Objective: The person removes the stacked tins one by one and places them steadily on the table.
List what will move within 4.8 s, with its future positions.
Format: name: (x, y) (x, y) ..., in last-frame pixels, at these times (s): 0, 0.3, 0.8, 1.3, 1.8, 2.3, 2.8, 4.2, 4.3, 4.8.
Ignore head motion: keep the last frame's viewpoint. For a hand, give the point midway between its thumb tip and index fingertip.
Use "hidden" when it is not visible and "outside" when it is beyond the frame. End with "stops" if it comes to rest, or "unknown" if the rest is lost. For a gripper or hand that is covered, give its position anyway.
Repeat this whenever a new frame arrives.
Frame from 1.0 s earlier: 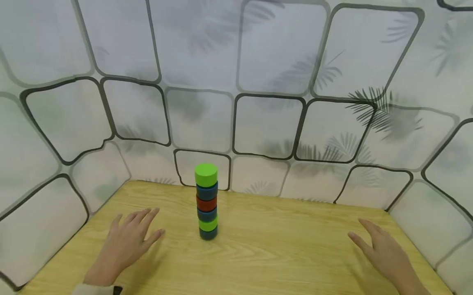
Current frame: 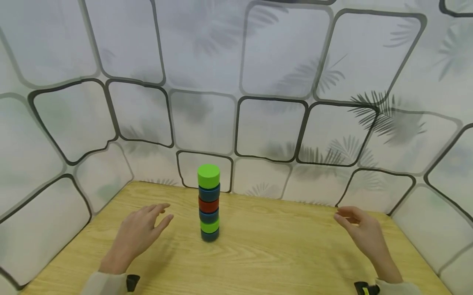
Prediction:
left hand: (172, 211) (176, 209) (184, 202) (191, 199) (195, 197) (202, 191) (205, 190) (210, 192) stops
right hand: (334, 213) (329, 209) (317, 203) (310, 200) (305, 199) (304, 199) (305, 199) (265, 185) (261, 184) (240, 178)

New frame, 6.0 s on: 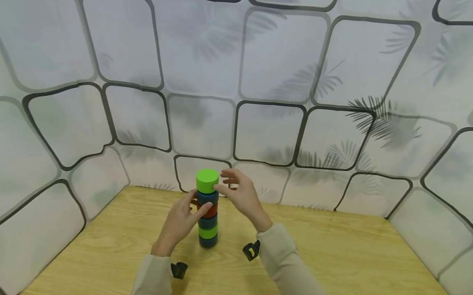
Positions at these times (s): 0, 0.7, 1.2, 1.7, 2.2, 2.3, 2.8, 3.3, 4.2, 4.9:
green round tin: (207, 180) (207, 181) (216, 179) (229, 181) (241, 188) (242, 188) (247, 191) (251, 195) (254, 206) (254, 214)
right hand: (218, 178) (209, 179) (218, 176) (230, 179) (241, 186) (243, 187) (247, 191) (251, 194) (254, 206) (254, 215)

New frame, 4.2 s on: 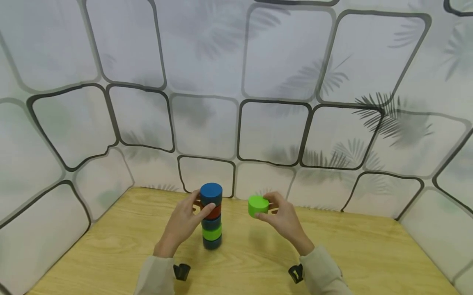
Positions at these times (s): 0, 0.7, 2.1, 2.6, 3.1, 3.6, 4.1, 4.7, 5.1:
green round tin: (258, 206) (258, 214) (254, 234) stops
left hand: (211, 196) (211, 197) (211, 196) (211, 197) (212, 202) (213, 206) stops
right hand: (258, 206) (259, 216) (256, 235) (258, 228) (261, 212) (259, 203) (254, 199) (248, 194) (241, 193)

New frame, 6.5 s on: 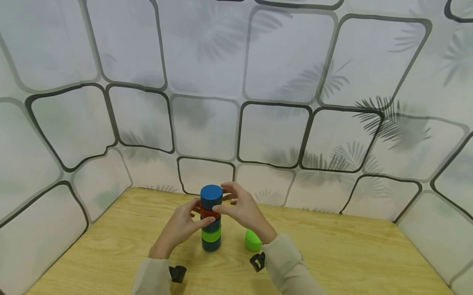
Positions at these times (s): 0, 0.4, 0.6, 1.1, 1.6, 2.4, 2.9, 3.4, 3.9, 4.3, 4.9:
blue round tin: (211, 196) (211, 196) (212, 196) (214, 196) (218, 196) (226, 199) (237, 203) (246, 206) (251, 210) (254, 212) (261, 217)
right hand: (217, 195) (213, 195) (212, 196) (214, 195) (218, 196) (225, 198) (236, 203) (243, 206) (248, 209) (252, 211) (258, 217)

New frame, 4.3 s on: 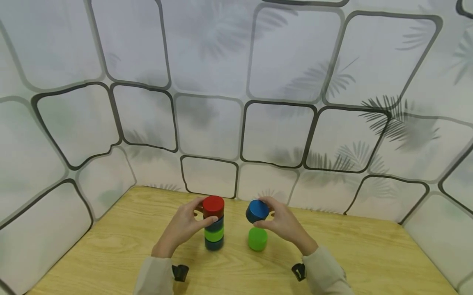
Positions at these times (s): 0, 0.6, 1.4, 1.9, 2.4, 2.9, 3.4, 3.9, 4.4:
blue round tin: (257, 212) (265, 217) (270, 223) (274, 226) (278, 230) (280, 235) (278, 239) stops
right hand: (255, 210) (261, 217) (266, 222) (270, 227) (274, 232) (276, 237) (276, 241) (275, 242) (276, 232)

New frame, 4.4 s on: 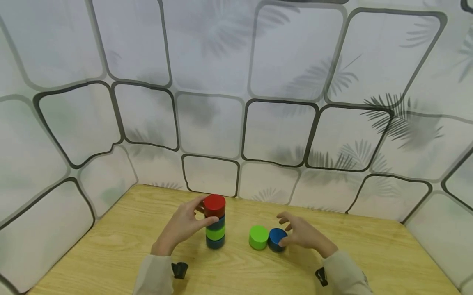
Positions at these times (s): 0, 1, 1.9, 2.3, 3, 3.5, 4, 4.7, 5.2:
left hand: (216, 207) (217, 220) stops
right hand: (277, 230) (273, 214) (261, 208) (254, 205) (244, 204) (236, 204) (228, 203) (221, 205) (216, 205)

